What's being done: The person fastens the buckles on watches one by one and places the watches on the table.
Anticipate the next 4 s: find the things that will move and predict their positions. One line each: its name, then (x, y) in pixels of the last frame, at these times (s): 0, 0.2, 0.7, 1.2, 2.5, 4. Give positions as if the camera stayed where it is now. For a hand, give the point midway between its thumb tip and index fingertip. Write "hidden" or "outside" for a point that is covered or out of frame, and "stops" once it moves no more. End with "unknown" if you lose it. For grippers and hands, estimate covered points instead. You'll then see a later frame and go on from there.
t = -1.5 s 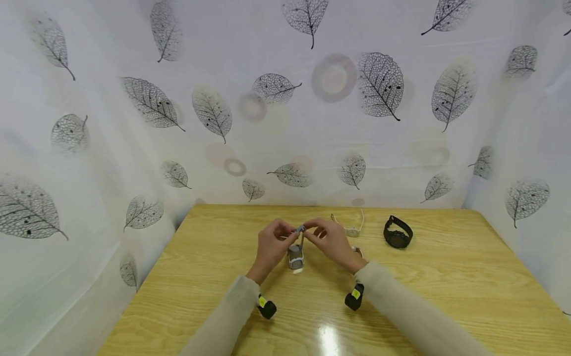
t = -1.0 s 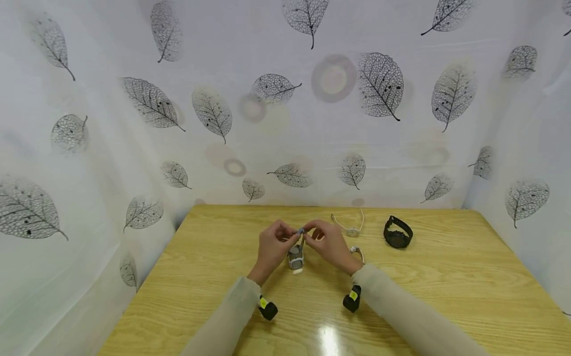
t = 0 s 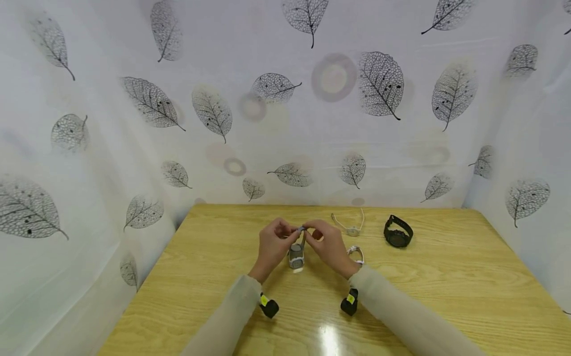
gray strap watch: (297, 244) (298, 245) (299, 244) (302, 243) (297, 238) (290, 226)
left hand: (295, 232) (295, 233) (294, 232) (296, 232) (291, 226) (288, 223)

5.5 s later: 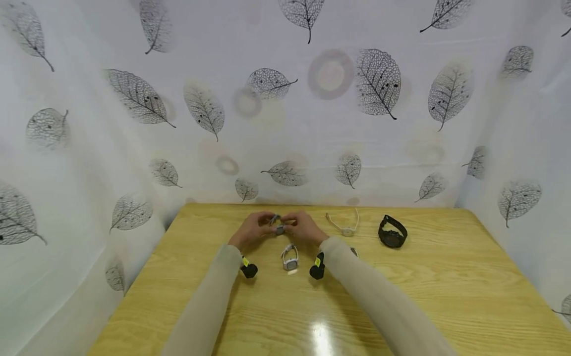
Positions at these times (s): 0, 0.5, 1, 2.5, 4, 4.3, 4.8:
left hand: (277, 224) (277, 224) (275, 223) (283, 216) (332, 211) (334, 216) (336, 223)
right hand: (281, 224) (281, 224) (282, 221) (357, 220) stops

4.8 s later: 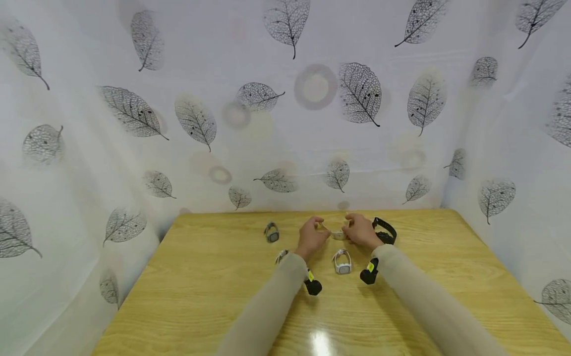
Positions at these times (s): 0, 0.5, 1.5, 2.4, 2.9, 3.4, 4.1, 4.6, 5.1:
right hand: (344, 222) (345, 224) (342, 224) (343, 219) (342, 217) (342, 218) (349, 208) (348, 211) (346, 216)

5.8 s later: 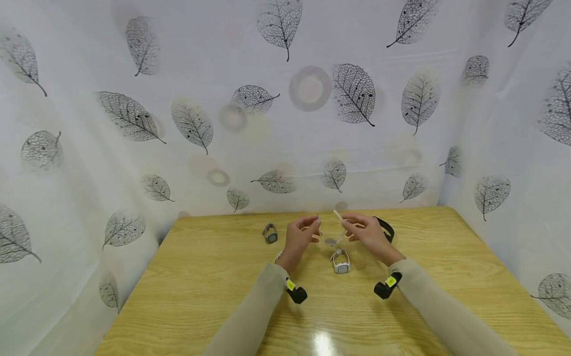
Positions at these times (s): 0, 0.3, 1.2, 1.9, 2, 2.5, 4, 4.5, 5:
right hand: (341, 220) (336, 222) (330, 226) (326, 228) (326, 228) (329, 232) (326, 229) (326, 228) (330, 225)

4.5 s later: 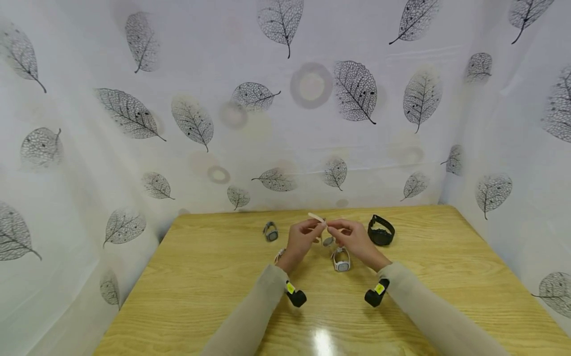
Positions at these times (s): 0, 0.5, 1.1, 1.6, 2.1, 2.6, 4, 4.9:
right hand: (327, 227) (330, 224) (325, 215) (321, 220) (327, 216) (332, 216) stops

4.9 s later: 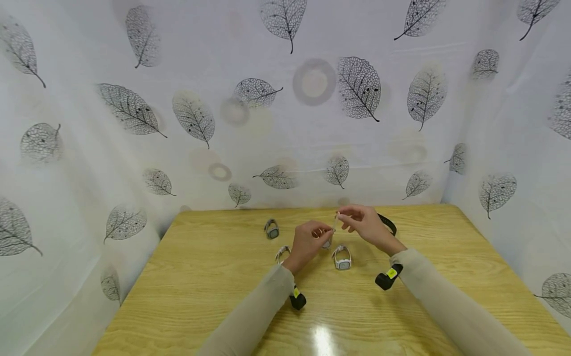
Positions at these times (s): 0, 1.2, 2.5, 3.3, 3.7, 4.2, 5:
left hand: (333, 231) (333, 232) (328, 223) stops
right hand: (337, 215) (333, 218) (333, 218) (332, 225) (330, 227) (332, 226) (327, 228)

